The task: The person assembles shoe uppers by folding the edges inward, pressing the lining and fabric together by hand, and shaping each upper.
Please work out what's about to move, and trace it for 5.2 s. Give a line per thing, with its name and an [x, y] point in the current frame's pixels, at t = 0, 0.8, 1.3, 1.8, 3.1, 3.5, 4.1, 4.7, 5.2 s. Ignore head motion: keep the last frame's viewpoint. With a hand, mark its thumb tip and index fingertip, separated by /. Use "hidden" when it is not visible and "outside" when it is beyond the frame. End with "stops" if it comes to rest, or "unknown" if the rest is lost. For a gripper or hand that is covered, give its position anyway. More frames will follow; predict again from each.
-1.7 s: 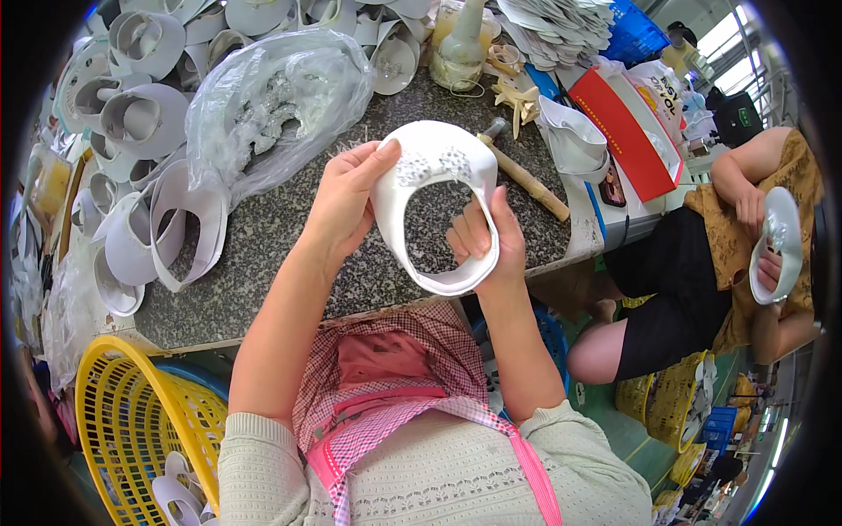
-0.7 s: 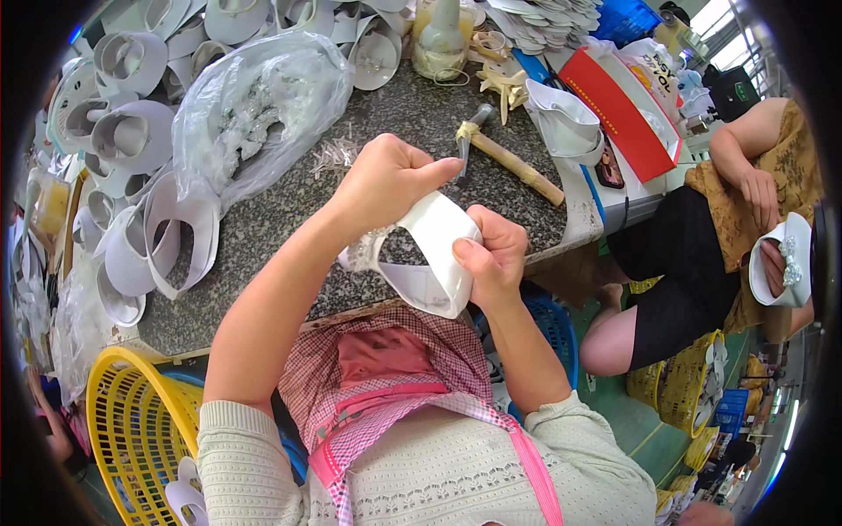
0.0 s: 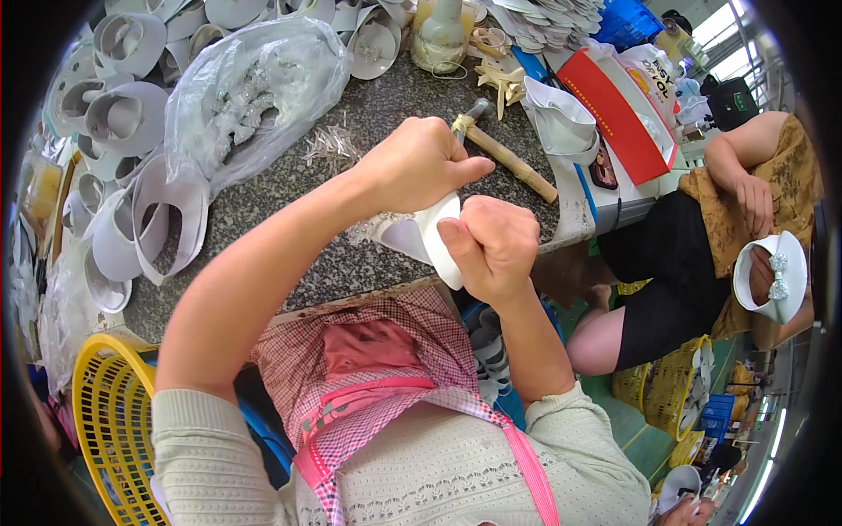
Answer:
white shoe upper with rhinestone bow: [429, 234] [430, 185] [454, 207] [456, 191] [424, 202] [430, 192] [431, 195] [430, 200] [434, 194]
left hand: [487, 160]/[439, 180] [412, 245]/[436, 228] [393, 267]/[407, 261] [407, 292]/[420, 287] [424, 265]/[431, 253] [428, 246]/[429, 237] [436, 252]/[441, 244] [436, 247]/[442, 231] [426, 224]/[433, 219]
right hand: [439, 219]/[468, 237] [501, 218]/[503, 209] [520, 214]/[516, 204] [525, 208]/[520, 193] [448, 284]/[449, 267] [446, 279]/[447, 259] [450, 279]/[447, 260] [448, 281]/[446, 256] [447, 280]/[448, 250]

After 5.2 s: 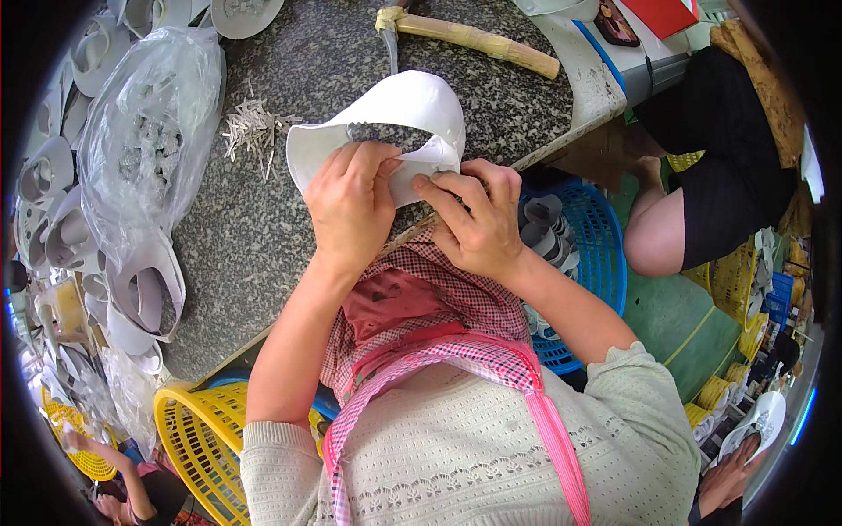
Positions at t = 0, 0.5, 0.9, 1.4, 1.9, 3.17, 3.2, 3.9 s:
white shoe upper with rhinestone bow: [379, 121] [375, 129] [375, 131] [374, 126] [380, 128] [417, 148] [416, 148] [350, 101]
left hand: [382, 163]/[387, 154] [396, 188]/[402, 181] [401, 186]/[405, 176] [390, 163]/[387, 158] [393, 200]/[402, 185] [397, 214]/[405, 195] [397, 215]/[404, 195] [369, 180]/[373, 146]
right hand: [439, 217]/[422, 184] [442, 216]/[423, 184] [443, 216]/[425, 185] [440, 216]/[424, 182] [444, 214]/[431, 185] [460, 186]/[453, 167] [458, 188]/[450, 166] [444, 129]/[436, 121]

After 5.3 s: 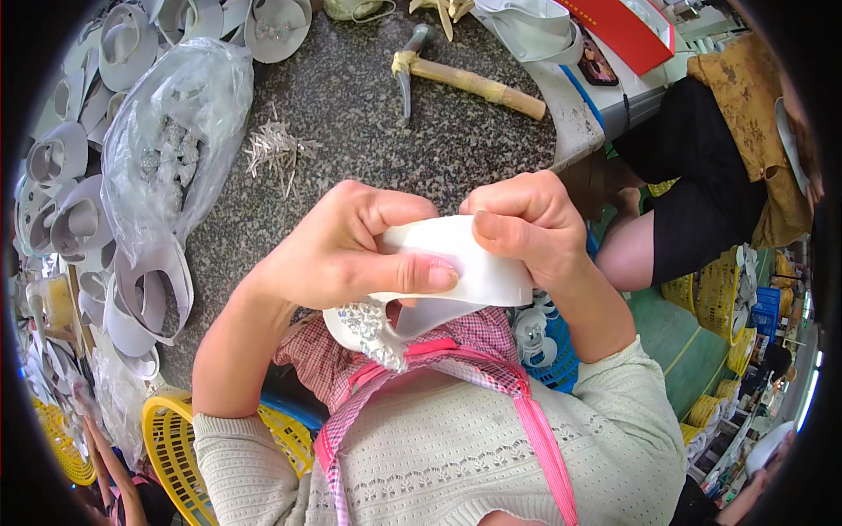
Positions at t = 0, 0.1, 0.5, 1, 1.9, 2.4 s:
white shoe upper with rhinestone bow: [434, 263] [433, 289] [418, 285] [413, 286] [415, 239] [433, 127]
left hand: [457, 281]/[434, 272] [452, 290]/[436, 285] [449, 270]/[408, 263] [420, 271]/[425, 259] [435, 234]/[425, 217] [324, 106]/[393, 124]
right hand: [469, 226]/[499, 261] [480, 232]/[504, 269] [458, 262]/[471, 250] [439, 209]/[449, 252] [445, 206]/[448, 222] [526, 130]/[510, 174]

